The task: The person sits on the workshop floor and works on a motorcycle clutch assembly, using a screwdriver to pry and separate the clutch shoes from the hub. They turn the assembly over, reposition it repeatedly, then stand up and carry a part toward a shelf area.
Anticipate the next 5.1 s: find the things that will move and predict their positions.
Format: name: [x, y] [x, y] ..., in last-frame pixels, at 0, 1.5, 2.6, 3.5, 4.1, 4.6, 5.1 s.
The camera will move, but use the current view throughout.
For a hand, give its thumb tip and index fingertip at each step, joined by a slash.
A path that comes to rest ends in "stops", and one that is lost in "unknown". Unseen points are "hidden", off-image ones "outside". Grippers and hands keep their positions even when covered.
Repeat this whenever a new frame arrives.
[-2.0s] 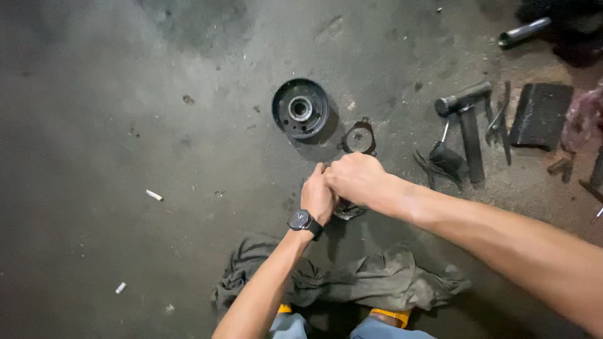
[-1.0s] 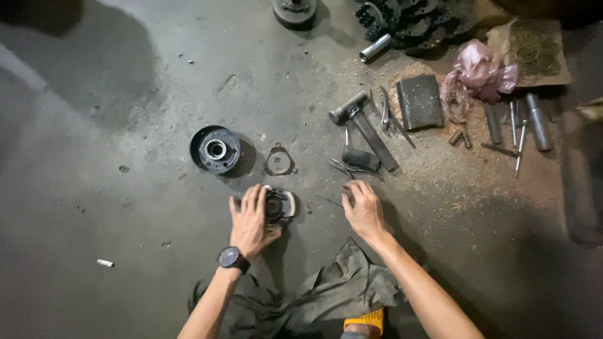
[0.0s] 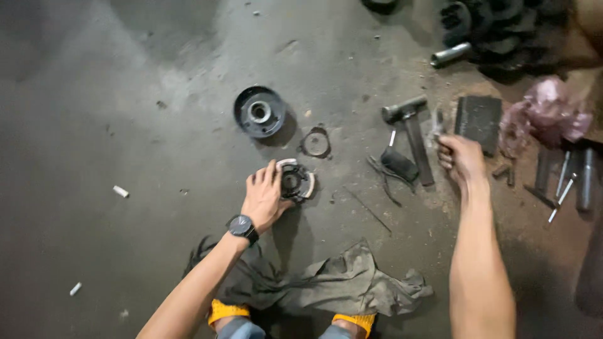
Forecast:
clutch shoe assembly: [294, 182] [278, 181] [282, 178] [285, 182] [287, 177] [245, 192] [230, 215]
metal pliers: [440, 137] [294, 189] [313, 179] [351, 165] [356, 178] stops
black-handled screwdriver: [391, 146] [391, 146] [391, 146] [391, 146] [384, 144] [390, 217] [252, 255]
left hand: [290, 206]/[277, 165] [294, 202]/[262, 162] [290, 199]/[269, 159] [293, 201]/[274, 161] [296, 198]/[271, 152] [258, 218]/[241, 153] [257, 248]/[219, 176]
right hand: [442, 139]/[440, 145] [292, 180]/[290, 174] [298, 170]/[301, 172] [348, 167]/[361, 171] [379, 165]/[392, 150] [379, 211]/[378, 196] [266, 249]/[255, 227]

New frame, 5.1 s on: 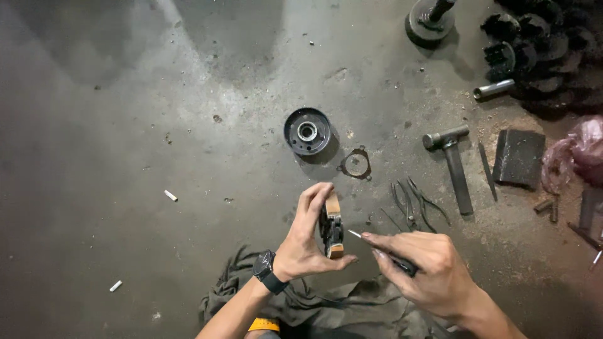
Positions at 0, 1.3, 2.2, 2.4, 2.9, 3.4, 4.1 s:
clutch shoe assembly: [332, 224] [340, 232] [348, 204] [359, 204] [361, 207] [360, 205] [357, 204]
black-handled screwdriver: [388, 256] [376, 245] [426, 169] [435, 162] stops
three-lobed metal ring plate: [356, 165] [356, 165] [356, 165] [356, 165] [361, 167] [398, 159] [349, 200]
left hand: [351, 258]/[330, 186] [344, 263]/[347, 197] [342, 230]/[355, 189] [347, 226]/[357, 185] [355, 233]/[349, 188] [341, 205]/[339, 187] [335, 192]/[330, 184]
right hand: [377, 256]/[368, 235] [371, 250]/[370, 237] [408, 175]/[423, 156] [404, 176]/[414, 164] [372, 163]/[381, 165] [411, 167]/[423, 160] [364, 207]/[370, 203]

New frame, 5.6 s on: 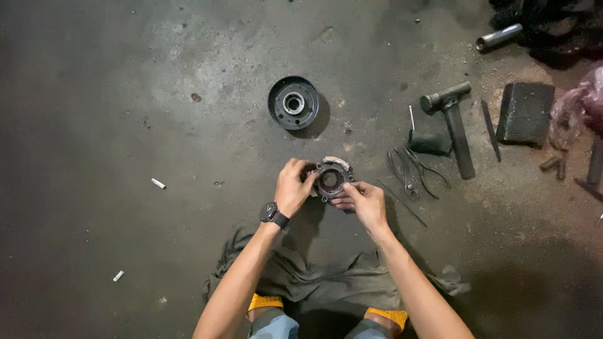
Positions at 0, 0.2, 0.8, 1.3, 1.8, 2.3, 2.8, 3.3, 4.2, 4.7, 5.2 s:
metal pliers: [402, 172] [402, 172] [402, 172] [402, 172] [402, 172] [402, 172] [402, 172] [402, 172] [414, 178] [419, 189] [362, 166]
three-lobed metal ring plate: [332, 179] [330, 180] [321, 171] [324, 180] stops
left hand: [315, 174]/[312, 165] [314, 173]/[311, 166] [301, 169]/[303, 167] [308, 182]/[313, 181] [312, 176]/[303, 171] [310, 176]/[300, 172] [309, 175]/[299, 173] [308, 177]/[298, 174] [339, 143]/[347, 131] [347, 138]/[353, 130] [327, 146]/[331, 139]
right hand: [349, 183]/[343, 187] [347, 183]/[343, 189] [325, 207]/[321, 204] [338, 193]/[335, 194] [340, 184]/[332, 191] [340, 184]/[332, 195] [340, 187]/[347, 205] [342, 184]/[350, 194] [402, 195]/[413, 190] [402, 189]/[396, 188] [355, 170]/[347, 175]

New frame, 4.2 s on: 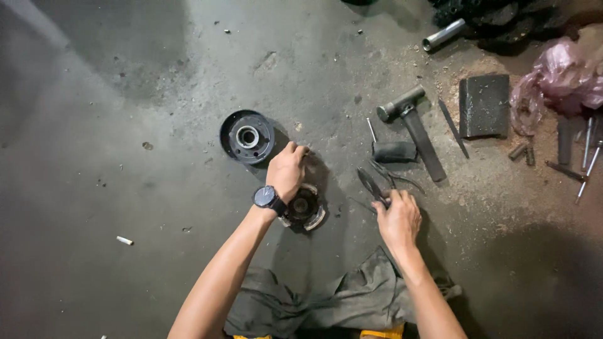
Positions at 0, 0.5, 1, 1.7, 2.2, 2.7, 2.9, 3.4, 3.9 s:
clutch shoe assembly: [302, 207] [302, 207] [302, 207] [302, 207] [302, 207] [302, 207] [296, 203] [296, 199] [293, 189]
metal pliers: [375, 189] [381, 201] [310, 191] [288, 201] [289, 202] [339, 205] [323, 234] [317, 233] [314, 218]
three-lobed metal ring plate: [301, 205] [301, 205] [301, 205] [301, 205] [301, 205] [301, 205] [301, 205] [295, 198] [293, 187]
left hand: [299, 163]/[306, 150] [304, 158]/[308, 149] [279, 174]/[282, 166] [278, 187]/[272, 182] [280, 188]/[273, 184] [255, 202]/[251, 180] [270, 206]/[291, 173] [296, 225]/[291, 168] [295, 213]/[283, 160]
right hand: [375, 203]/[386, 195] [373, 197]/[368, 197] [314, 192]/[310, 197] [293, 195]/[304, 201] [293, 194]/[300, 198] [338, 212]/[331, 211] [324, 238]/[330, 240] [316, 235]/[325, 238] [312, 220]/[320, 225]

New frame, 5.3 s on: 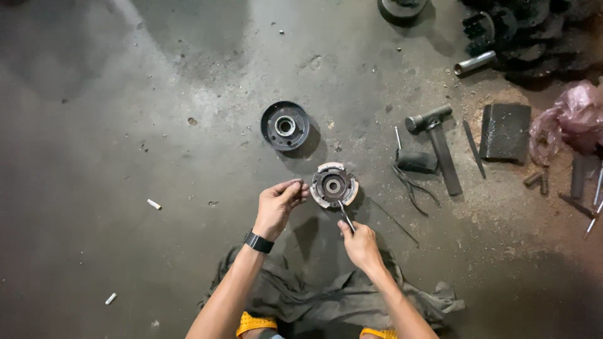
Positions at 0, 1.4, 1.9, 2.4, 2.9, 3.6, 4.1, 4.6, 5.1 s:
left hand: [294, 184]/[300, 181] [323, 207]/[327, 210] [331, 199]/[331, 195] [333, 198]/[332, 193] [337, 208]/[334, 194] [335, 206]/[337, 191] [334, 206]/[334, 192] [335, 202]/[337, 196] [332, 200]/[334, 193]

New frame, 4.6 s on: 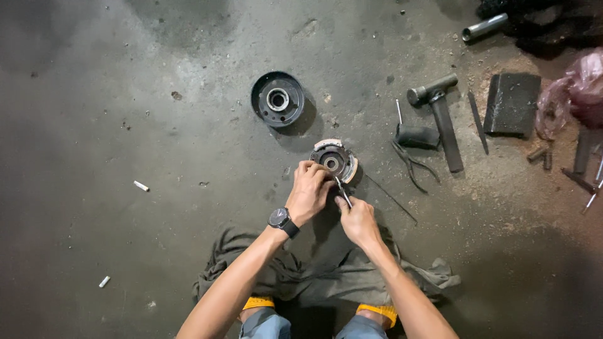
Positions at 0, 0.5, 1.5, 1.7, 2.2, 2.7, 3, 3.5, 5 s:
metal pliers: [343, 193] [342, 194] [342, 194] [343, 195] [344, 195] [353, 211] [361, 204] [353, 195] [370, 200]
left hand: [330, 184]/[331, 178] [327, 182]/[328, 175] [329, 180]/[330, 174] [329, 196]/[331, 174] [325, 189]/[329, 176] [326, 192]/[330, 177] [317, 198]/[331, 183] stops
right hand: [339, 197]/[344, 205] [338, 199]/[344, 204] [336, 201]/[344, 206] [336, 201]/[344, 207] [340, 200]/[346, 207] [351, 217]/[355, 217] [356, 196]/[358, 206] [349, 184]/[355, 196] [364, 190]/[368, 200]

